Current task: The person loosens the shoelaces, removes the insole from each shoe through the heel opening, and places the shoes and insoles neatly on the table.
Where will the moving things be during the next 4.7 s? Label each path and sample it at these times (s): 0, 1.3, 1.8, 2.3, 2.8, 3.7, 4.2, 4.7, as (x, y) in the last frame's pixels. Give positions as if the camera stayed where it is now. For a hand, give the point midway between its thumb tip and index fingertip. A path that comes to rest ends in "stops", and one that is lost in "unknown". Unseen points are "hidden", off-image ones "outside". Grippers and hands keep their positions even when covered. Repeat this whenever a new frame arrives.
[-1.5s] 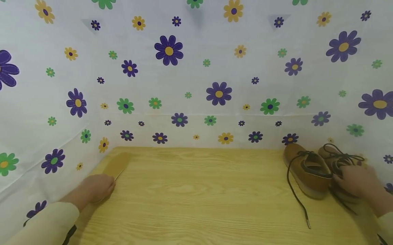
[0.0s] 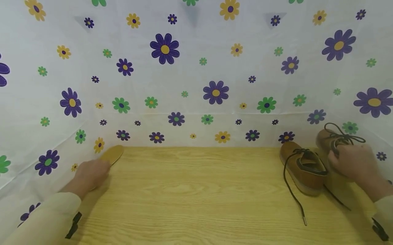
tan insole: (107, 160) (101, 167) stops
brown leather shoe with tied laces: (338, 148) (302, 141) (284, 151) (270, 165) (261, 171) (254, 172) (250, 173) (242, 174)
left hand: (105, 169) (129, 158) (138, 161) (145, 170) (148, 168) (158, 165) (166, 165) (175, 165)
right hand: (323, 154) (291, 150) (274, 159) (261, 172) (252, 180) (245, 181) (242, 181) (233, 182)

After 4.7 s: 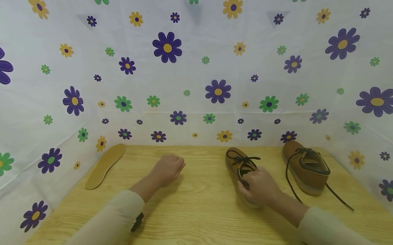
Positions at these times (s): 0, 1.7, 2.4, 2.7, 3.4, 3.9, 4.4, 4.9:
brown leather shoe with tied laces: (244, 173) (223, 184) (223, 184) (223, 183) (223, 183) (226, 186) stops
left hand: (177, 164) (203, 165) (203, 169) (202, 170) (202, 169) (200, 161) (202, 165) (201, 166)
right hand: (236, 182) (227, 169) (232, 175) (233, 174) (223, 175) (224, 173) (223, 164) (211, 169)

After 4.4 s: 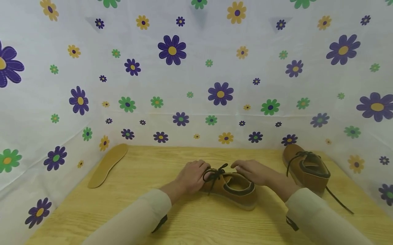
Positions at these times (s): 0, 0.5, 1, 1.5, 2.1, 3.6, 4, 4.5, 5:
right hand: (225, 165) (212, 170) (217, 169) (220, 168) (222, 167) (227, 167) (230, 167) (233, 169) (233, 170)

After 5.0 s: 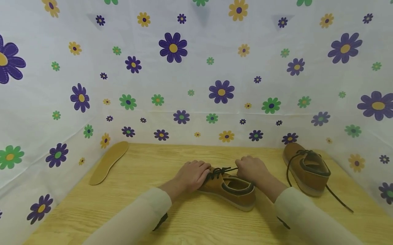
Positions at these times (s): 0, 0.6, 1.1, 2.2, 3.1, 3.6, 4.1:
right hand: (233, 168) (236, 169) (239, 170) (241, 169) (243, 168) (238, 169) (242, 171)

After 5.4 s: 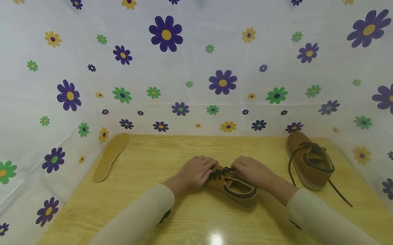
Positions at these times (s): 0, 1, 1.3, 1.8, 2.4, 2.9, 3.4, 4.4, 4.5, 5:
right hand: (224, 167) (231, 165) (232, 166) (234, 166) (235, 167) (237, 167) (240, 167) stops

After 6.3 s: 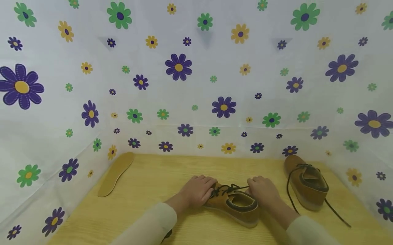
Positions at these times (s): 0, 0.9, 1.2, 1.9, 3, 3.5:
right hand: (243, 184) (243, 184) (244, 185) (244, 186) (242, 178) (227, 177)

